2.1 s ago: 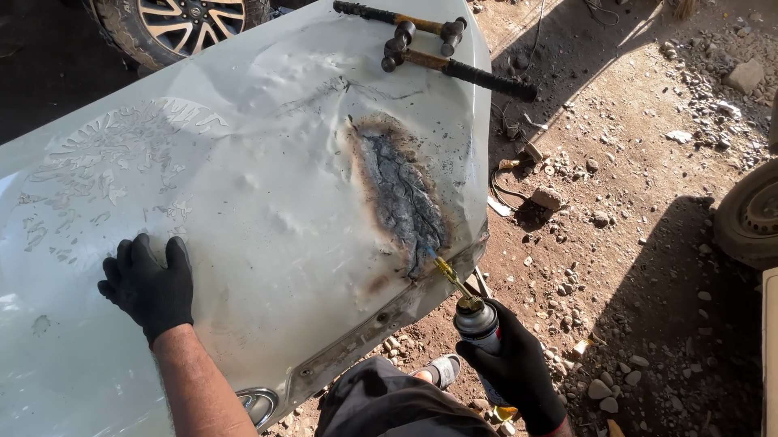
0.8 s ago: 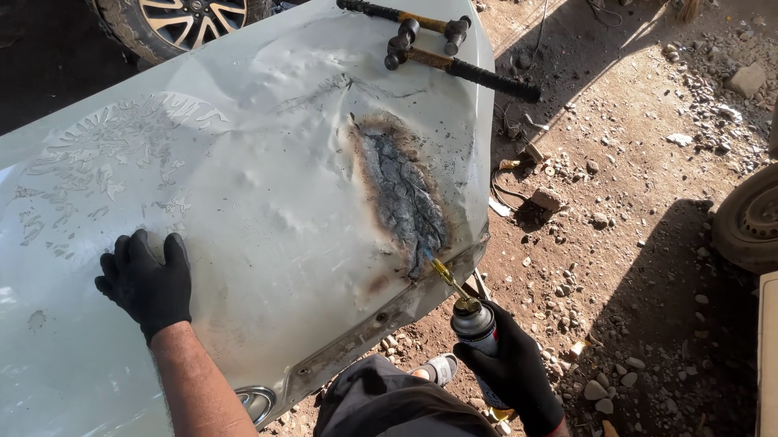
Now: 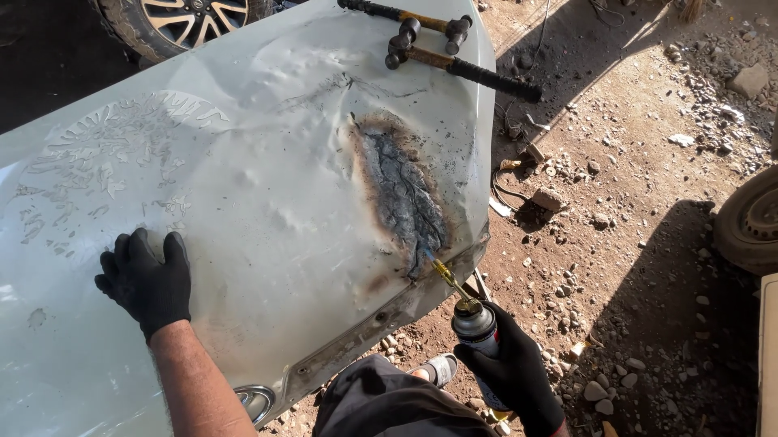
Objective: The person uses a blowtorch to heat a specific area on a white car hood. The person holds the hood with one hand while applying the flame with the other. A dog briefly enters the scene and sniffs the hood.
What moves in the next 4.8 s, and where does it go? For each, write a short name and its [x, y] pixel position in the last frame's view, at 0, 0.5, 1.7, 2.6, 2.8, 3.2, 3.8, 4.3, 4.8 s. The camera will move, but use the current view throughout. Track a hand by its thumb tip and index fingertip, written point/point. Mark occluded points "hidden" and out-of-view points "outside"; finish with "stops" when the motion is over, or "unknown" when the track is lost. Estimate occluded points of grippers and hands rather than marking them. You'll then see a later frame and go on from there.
gas canister blowtorch with brass nozzle: [478, 333] [476, 335] [481, 339] [487, 340] [489, 339] [491, 339] [491, 344] [491, 344] [469, 341]
left hand: [171, 242]/[149, 244] [171, 241]/[152, 248] [173, 239]/[153, 245] [170, 240]/[152, 247] [170, 240]/[151, 247] [167, 242]/[148, 243] [168, 240]/[147, 244] [169, 240]/[147, 242] [282, 297]/[263, 278]
right hand: [458, 349]/[479, 306] [458, 355]/[478, 304] [461, 356]/[481, 312] [473, 357]/[488, 318] [477, 357]/[489, 320] [481, 356]/[489, 319] [485, 364]/[490, 326] [479, 358]/[491, 321] [450, 358]/[477, 310]

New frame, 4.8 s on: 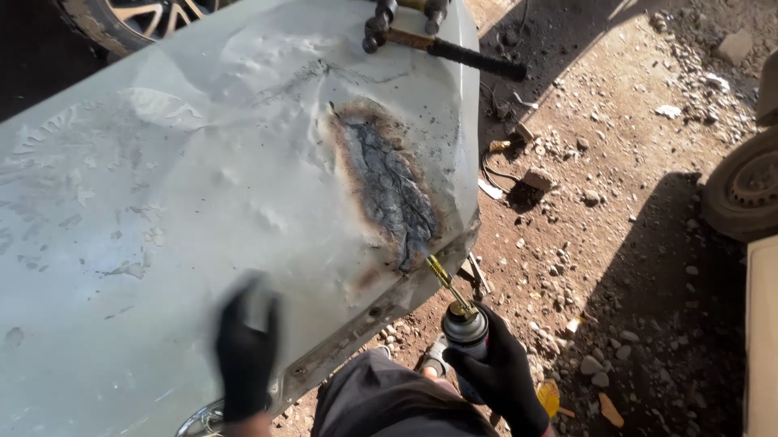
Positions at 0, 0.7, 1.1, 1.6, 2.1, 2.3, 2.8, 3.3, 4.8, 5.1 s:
left hand: [277, 297]/[257, 278] [483, 351]/[485, 308] [487, 343]/[480, 316] [492, 350]/[484, 321] [492, 347]/[489, 323] [492, 349]/[488, 323] [493, 348]/[490, 320] [485, 349]/[492, 327] [484, 344]/[490, 328] [481, 341]/[489, 329]
right hand: [449, 353]/[475, 304] [479, 346]/[485, 312] [494, 361]/[501, 313] [505, 318]/[510, 302] [503, 317]/[507, 304] [500, 317]/[506, 303] [505, 318]/[508, 303] [496, 331]/[505, 316] [497, 330]/[500, 307] [494, 330]/[498, 306]

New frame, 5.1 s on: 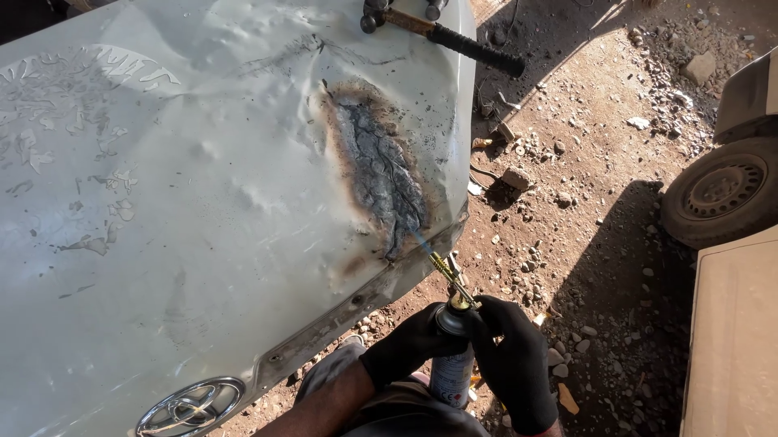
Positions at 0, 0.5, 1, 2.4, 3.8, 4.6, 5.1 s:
gas canister blowtorch with brass nozzle: [453, 334] [447, 334] [445, 335] [443, 335] [442, 334] [444, 318] [468, 313]
left hand: [458, 336]/[465, 323] [452, 338]/[457, 324] [450, 337]/[455, 323] [442, 331]/[453, 321] [444, 331]/[453, 321] [449, 332]/[446, 297] [462, 327]/[464, 293]
right hand: [473, 324]/[477, 301] [465, 331]/[466, 301] [461, 330]/[466, 302] [461, 333]/[463, 301] [458, 331]/[460, 301] [450, 349]/[472, 290] [453, 339]/[473, 296]

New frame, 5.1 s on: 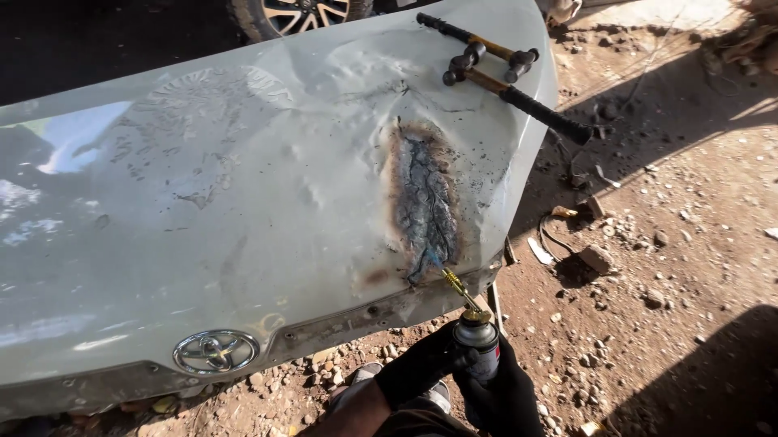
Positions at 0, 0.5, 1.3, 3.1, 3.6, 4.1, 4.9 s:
gas canister blowtorch with brass nozzle: [478, 344] [481, 345] [488, 326] [459, 349] hidden hidden [486, 335]
left hand: [467, 354]/[480, 324] [262, 285]/[233, 265] [195, 251]/[161, 238] [189, 249]/[157, 235] [191, 245]/[157, 230] [190, 246]/[159, 232] [190, 247]/[162, 235]
right hand: [457, 365]/[488, 329] [462, 375]/[490, 323] [471, 361]/[498, 307] [451, 390]/[470, 311] unknown

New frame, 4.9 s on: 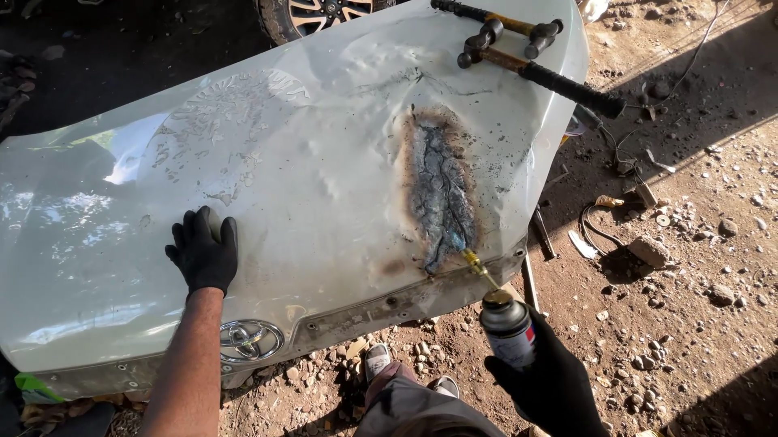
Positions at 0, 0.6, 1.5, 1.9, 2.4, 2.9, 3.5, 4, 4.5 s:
gas canister blowtorch with brass nozzle: [508, 329] [509, 325] [507, 315] [525, 317] [514, 316] [507, 321] [515, 330] stops
right hand: [483, 365]/[519, 306] [487, 357]/[524, 304] [483, 347]/[520, 297] [499, 346]/[535, 296] [491, 349]/[525, 297] [488, 354]/[523, 298] [496, 363]/[533, 309] [493, 359]/[530, 303] [491, 356]/[528, 302]

